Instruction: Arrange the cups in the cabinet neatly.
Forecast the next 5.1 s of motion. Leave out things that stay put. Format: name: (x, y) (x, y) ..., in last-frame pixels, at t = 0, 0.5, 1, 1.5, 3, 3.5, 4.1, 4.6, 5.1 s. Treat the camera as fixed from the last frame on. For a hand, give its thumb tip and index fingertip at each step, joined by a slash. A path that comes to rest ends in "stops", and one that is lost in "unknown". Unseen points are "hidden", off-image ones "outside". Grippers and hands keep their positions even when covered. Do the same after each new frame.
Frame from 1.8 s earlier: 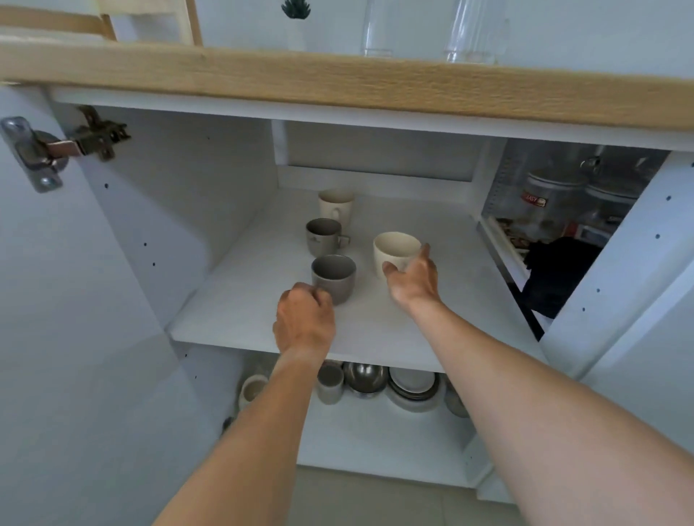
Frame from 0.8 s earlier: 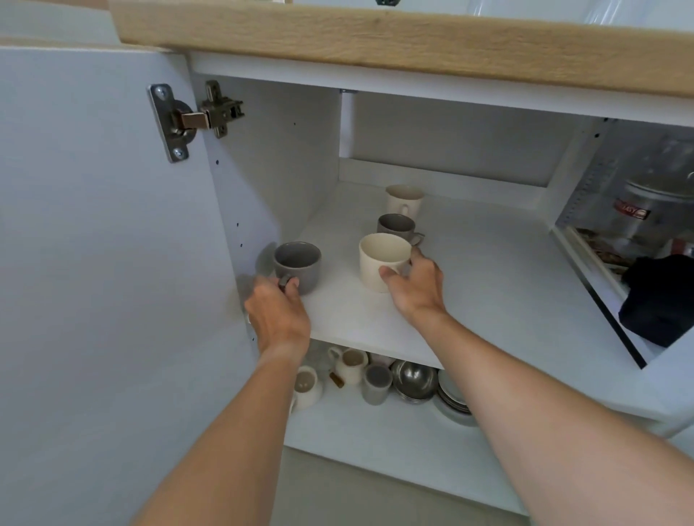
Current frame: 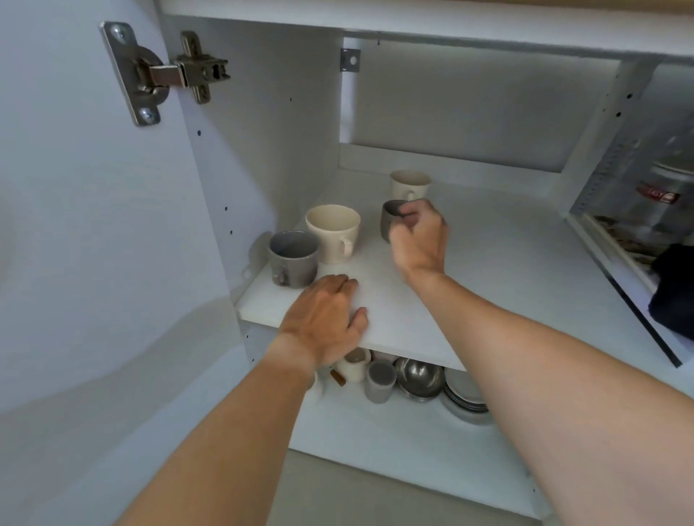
small dark gray mug: (395, 220) (376, 215) (345, 204) (331, 201) (315, 199) (315, 199) (315, 199) (315, 199) hidden
cream mug: (410, 185) (410, 185) (410, 185) (410, 185) (396, 191) (350, 188) (332, 185) (337, 178) hidden
left hand: (364, 303)/(355, 276) (363, 304)/(356, 265) (362, 304)/(357, 264) (363, 304)/(356, 265) (358, 300)/(358, 261) (359, 296)/(355, 258) (359, 298)/(356, 262) (360, 294)/(354, 268) (366, 303)/(340, 268)
right hand: (398, 225)/(394, 211) (378, 208)/(386, 214) (359, 208)/(353, 216) (347, 206)/(345, 213) (402, 188)/(406, 195) (354, 182)/(358, 195) (348, 188)/(359, 193) (416, 296)/(429, 278) (463, 325)/(479, 297)

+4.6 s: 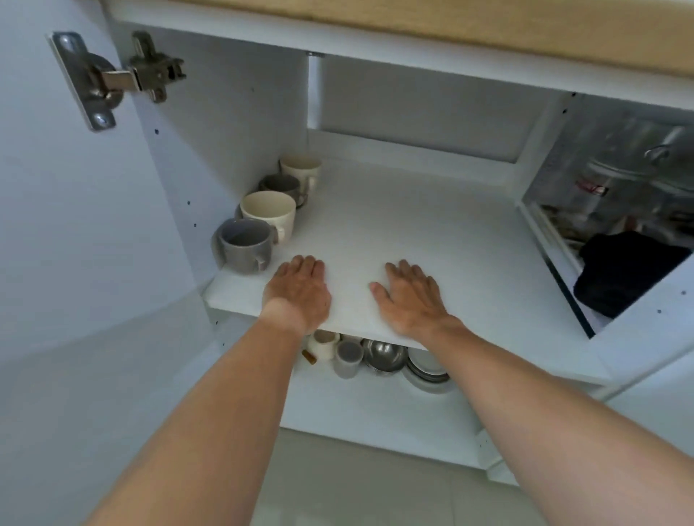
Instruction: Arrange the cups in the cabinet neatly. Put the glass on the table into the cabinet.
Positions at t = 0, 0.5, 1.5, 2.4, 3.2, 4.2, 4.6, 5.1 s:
left hand: (324, 282)/(319, 257) (319, 295)/(298, 262) outside outside outside outside outside outside
right hand: (375, 283)/(389, 266) (401, 312)/(421, 286) outside outside outside outside outside unknown

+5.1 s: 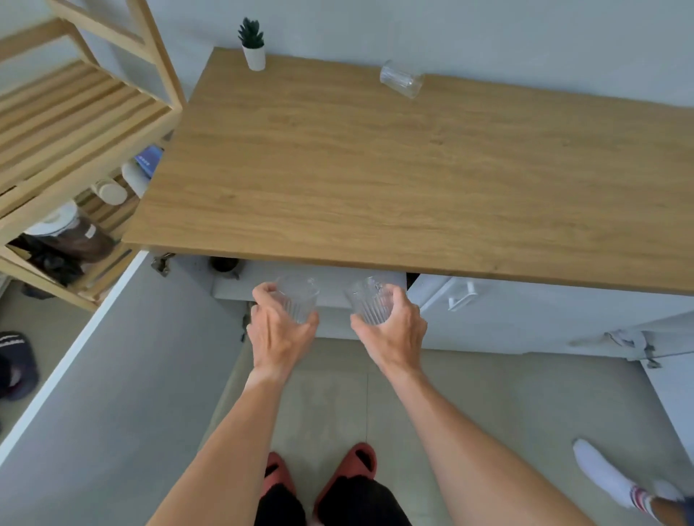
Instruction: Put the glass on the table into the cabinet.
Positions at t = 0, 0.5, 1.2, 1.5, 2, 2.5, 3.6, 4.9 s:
clear drinking glass: (296, 298) (284, 300) (298, 254) (301, 242) (299, 232) stops
clear ribbed drinking glass: (370, 300) (341, 303) (339, 257) (337, 244) (335, 238) stops
clear ribbed drinking glass: (401, 79) (401, 79) (401, 79) (401, 79) (401, 79) (401, 79) (401, 79) (414, 91)
left hand: (314, 313)/(277, 290) (300, 307)/(273, 289) (310, 259)/(287, 241) (311, 250)/(291, 235) (305, 241)/(289, 231) (299, 266)/(294, 255) (339, 175)/(336, 167) (409, 109)/(408, 76)
right hand: (355, 317)/(379, 292) (329, 312)/(347, 297) (328, 259)/(348, 245) (327, 252)/(350, 236) (332, 245)/(349, 233) (336, 270)/(351, 260) (389, 213)/(406, 198) (396, 182)/(419, 165)

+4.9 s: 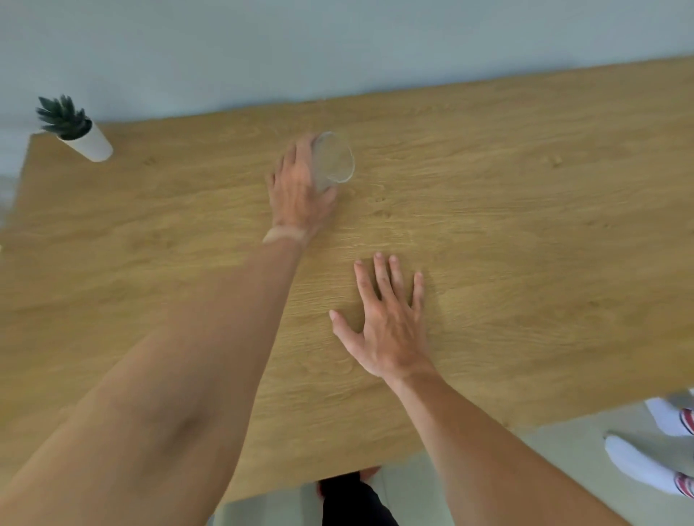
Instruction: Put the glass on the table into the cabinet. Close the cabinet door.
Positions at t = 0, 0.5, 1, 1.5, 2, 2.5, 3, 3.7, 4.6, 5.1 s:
clear ribbed drinking glass: (329, 162) (241, 429) outside (265, 461) (270, 394) (269, 382) (258, 412) stops
white cabinet door: (132, 466) (132, 466) (132, 466) (132, 466) (132, 466) (132, 466) (132, 466) (132, 466) outside outside
left hand: (330, 184)/(314, 136) (283, 376)/(236, 329) outside/(269, 522) (287, 425)/(255, 408) (288, 375)/(256, 363) (287, 371)/(259, 362) (249, 456)/(232, 438) outside outside outside
right hand: (335, 310)/(363, 263) (349, 430)/(375, 381) (340, 516)/(353, 472) (318, 415)/(329, 382) (314, 388)/(325, 356) (313, 389)/(323, 357) (298, 442)/(311, 407) outside outside outside

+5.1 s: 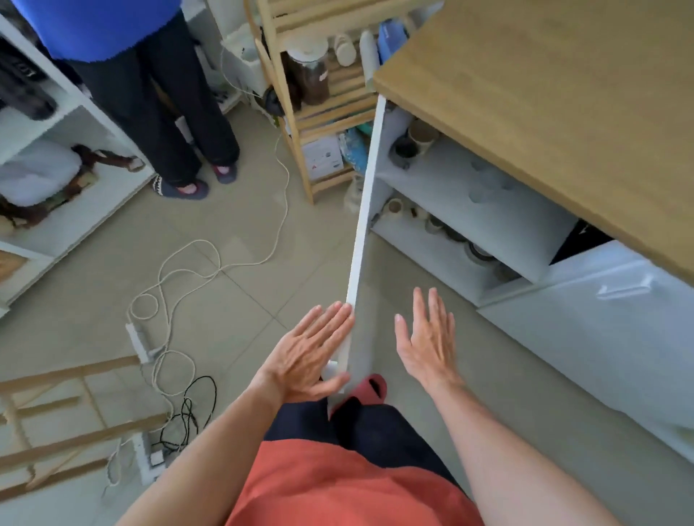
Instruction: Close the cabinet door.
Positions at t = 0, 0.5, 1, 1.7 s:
white cabinet door: (363, 239) (429, 230) (475, 206) (509, 181)
left hand: (347, 369)/(349, 314) (477, 323)/(497, 296) (562, 276)/(574, 242) (569, 152)/(570, 126)
right hand: (401, 318)/(420, 290) (543, 321)/(568, 307) (592, 289)/(635, 280) (623, 188)/(654, 176)

